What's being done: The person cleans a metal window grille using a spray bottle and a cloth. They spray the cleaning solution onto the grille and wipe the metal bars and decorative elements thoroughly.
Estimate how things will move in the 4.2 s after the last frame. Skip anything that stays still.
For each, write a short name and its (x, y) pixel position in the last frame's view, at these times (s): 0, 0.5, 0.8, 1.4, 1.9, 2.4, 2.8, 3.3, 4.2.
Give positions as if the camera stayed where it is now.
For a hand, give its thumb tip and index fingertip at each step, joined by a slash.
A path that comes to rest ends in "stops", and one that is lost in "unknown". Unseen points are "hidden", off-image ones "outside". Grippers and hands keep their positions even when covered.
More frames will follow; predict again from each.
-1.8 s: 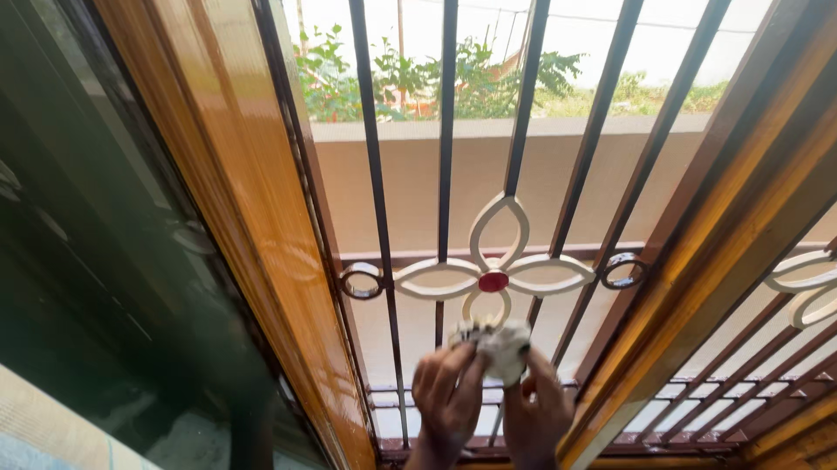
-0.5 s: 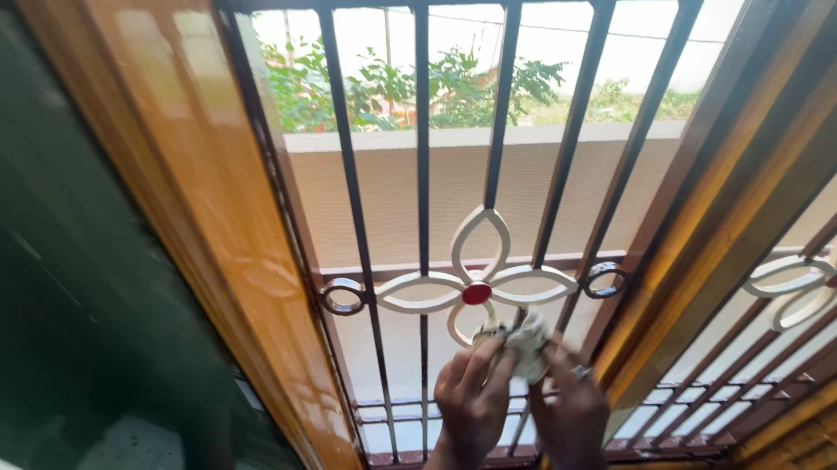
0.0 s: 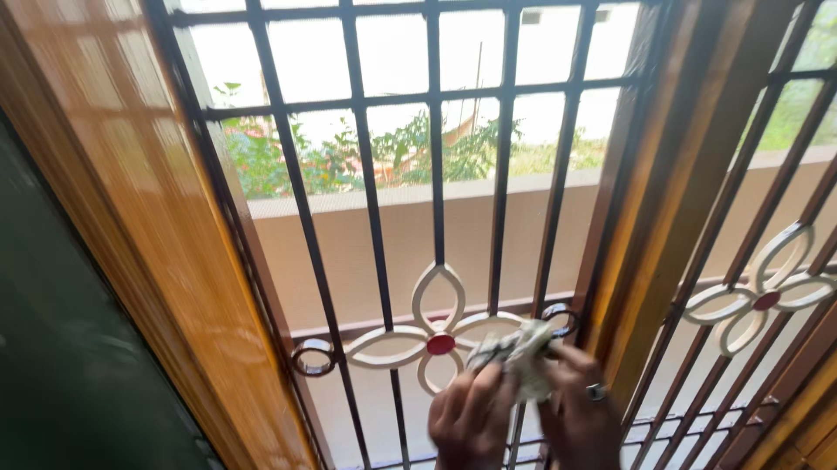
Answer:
off-white cleaning cloth: (521, 355) (553, 218) (573, 83) (545, 301) outside (552, 106) (522, 183) (555, 102) (495, 56)
left hand: (509, 380)/(507, 363) (530, 234)/(529, 222) (549, 133)/(549, 115) (533, 334)/(536, 319) outside (525, 130)/(520, 120) (536, 65)/(541, 46) (513, 49)/(530, 37) (466, 76)/(469, 57)
right hand: (533, 380)/(540, 357) (564, 245)/(558, 216) (571, 123)/(576, 110) (551, 329)/(552, 315) outside (550, 126)/(542, 84) (561, 74)/(554, 35) (557, 145)/(596, 50) (488, 77)/outside

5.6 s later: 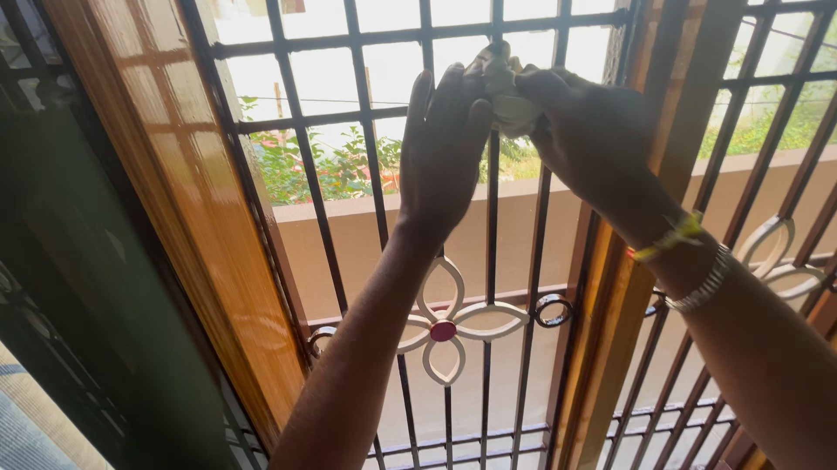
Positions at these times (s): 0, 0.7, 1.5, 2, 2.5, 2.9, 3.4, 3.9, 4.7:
off-white cleaning cloth: (502, 91) (430, 92) (344, 113) (330, 125) (260, 113) (221, 118) (194, 61) (270, 117) outside
left hand: (479, 112)/(485, 103) (408, 118)/(412, 113) (317, 140)/(318, 108) (299, 159)/(290, 126) (272, 167)/(238, 123) (263, 181)/(204, 142) (256, 138)/(179, 94) (305, 205)/(263, 164) outside
right hand: (511, 113)/(513, 82) (463, 116)/(471, 104) (378, 135)/(370, 104) (377, 130)/(381, 125) (292, 120)/(289, 123) (270, 147)/(274, 146) (224, 96)/(217, 80) (294, 153)/(243, 126) outside

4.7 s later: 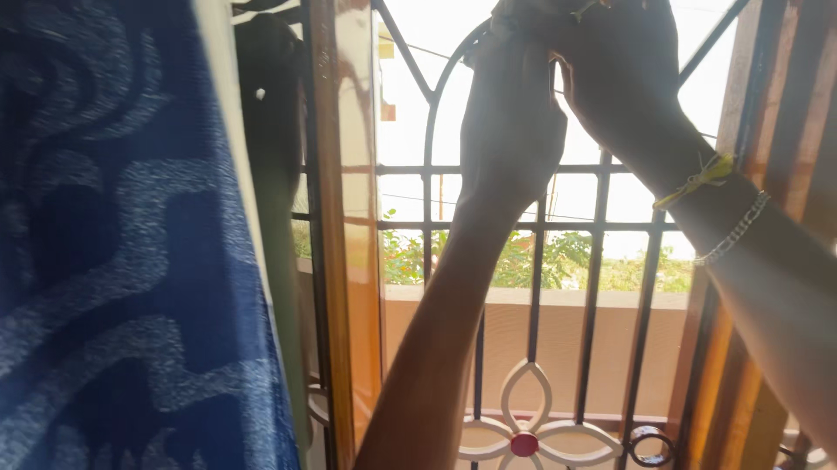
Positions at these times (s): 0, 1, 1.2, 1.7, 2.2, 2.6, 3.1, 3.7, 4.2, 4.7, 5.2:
off-white cleaning cloth: (526, 16) (664, 101) (672, 136) (579, 29) (637, 157) (624, 189) (602, 50) (522, 108) (553, 90) (542, 144) (567, 27)
left hand: (540, 88)/(541, 45) (659, 124)/(682, 128) (655, 155)/(675, 154) (579, 78)/(595, 48) (607, 205)/(614, 194) (598, 233)/(611, 206) (586, 75)/(591, 54) (493, 150)/(510, 131) (530, 133)/(537, 97) (525, 191)/(541, 178) (539, 43)/(558, 20)
right hand: (563, 44)/(541, 47) (699, 127)/(659, 98) (684, 165)/(663, 148) (599, 71)/(598, 57) (641, 200)/(627, 178) (626, 237)/(607, 210) (595, 80)/(592, 75) (554, 126)/(533, 127) (566, 119)/(556, 104) (572, 169)/(555, 157) (569, 45)/(568, 33)

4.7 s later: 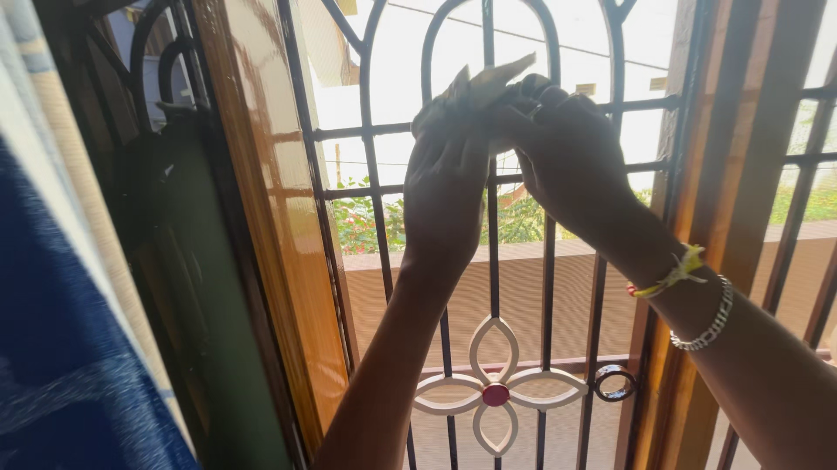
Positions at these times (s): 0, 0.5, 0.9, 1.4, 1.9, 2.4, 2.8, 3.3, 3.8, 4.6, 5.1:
off-white cleaning cloth: (477, 102) outside outside outside (482, 5) (479, 8) (547, 41) (495, 39) (471, 92) (568, 76) (564, 111)
left hand: (466, 152)/(481, 137) outside outside (448, 14)/outside (472, 29)/(466, 5) (462, 32)/outside (503, 41)/(514, 12) (449, 61)/(445, 15) (454, 119)/(464, 119) (482, 111)/(485, 72) (543, 95)/(549, 73)
right hand: (510, 125)/(491, 114) outside outside (511, 3)/outside (472, 22)/(468, 16) (501, 12)/outside (560, 74)/(585, 13) (491, 53)/(505, 15) (510, 115)/(502, 99) (567, 137)/(571, 92) (573, 120)/(567, 60)

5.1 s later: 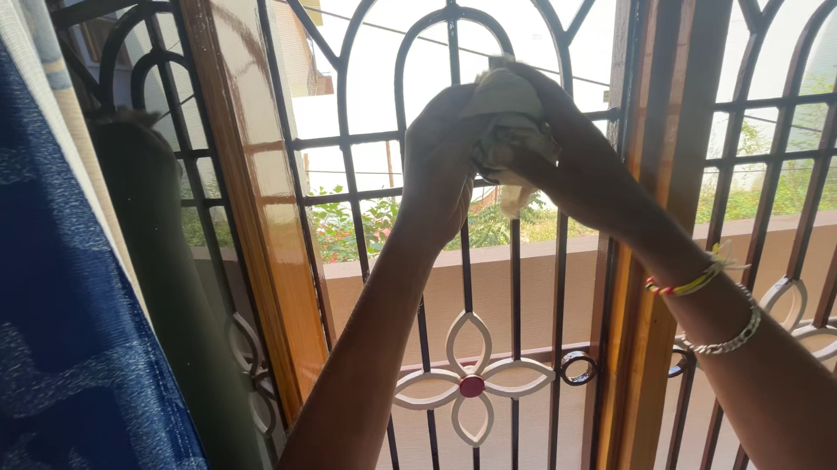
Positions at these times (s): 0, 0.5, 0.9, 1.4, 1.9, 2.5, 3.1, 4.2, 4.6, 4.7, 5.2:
off-white cleaning cloth: (507, 128) (498, 64) (542, 88) outside outside outside outside outside outside outside outside
left hand: (491, 115)/(496, 97) (477, 111)/(443, 34) (462, 114)/(418, 38) (460, 123)/(405, 58) (464, 128)/(406, 60) (415, 58)/outside (391, 58)/(273, 21) (384, 49)/outside (392, 55)/(272, 4) (392, 57)/(276, 5) (382, 48)/outside
right hand: (511, 135)/(507, 87) (496, 93)/(530, 29) (539, 103)/(548, 73) (582, 32)/outside outside outside outside outside outside outside outside

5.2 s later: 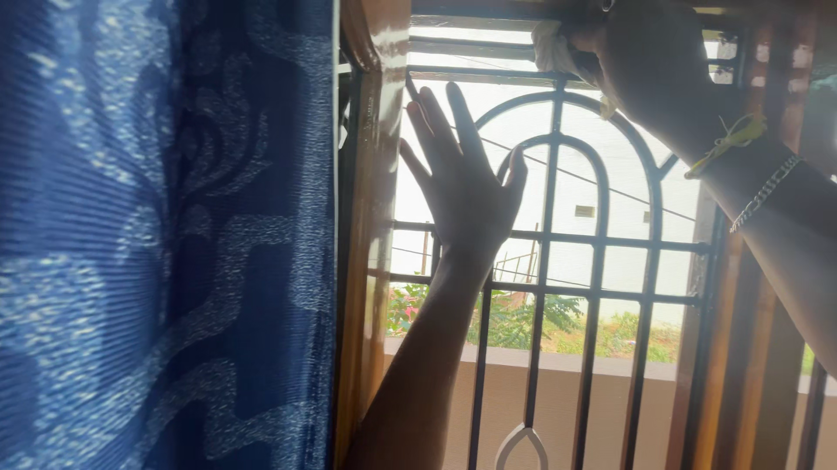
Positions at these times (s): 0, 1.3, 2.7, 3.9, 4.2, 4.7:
off-white cleaning cloth: (560, 52) (659, 67) (580, 87) (444, 132) (452, 110) (427, 145)
left hand: (518, 145)/(444, 87) (506, 115)/(450, 63) (509, 127)/(454, 77) (457, 171)/(383, 127) (468, 205)/(391, 157) (470, 233)/(409, 171)
right hand: (585, 57)/(576, 42) (675, 77)/(672, 52) (585, 77)/(600, 76) (453, 148)/(446, 149) (457, 140)/(468, 129) (422, 165)/(427, 156)

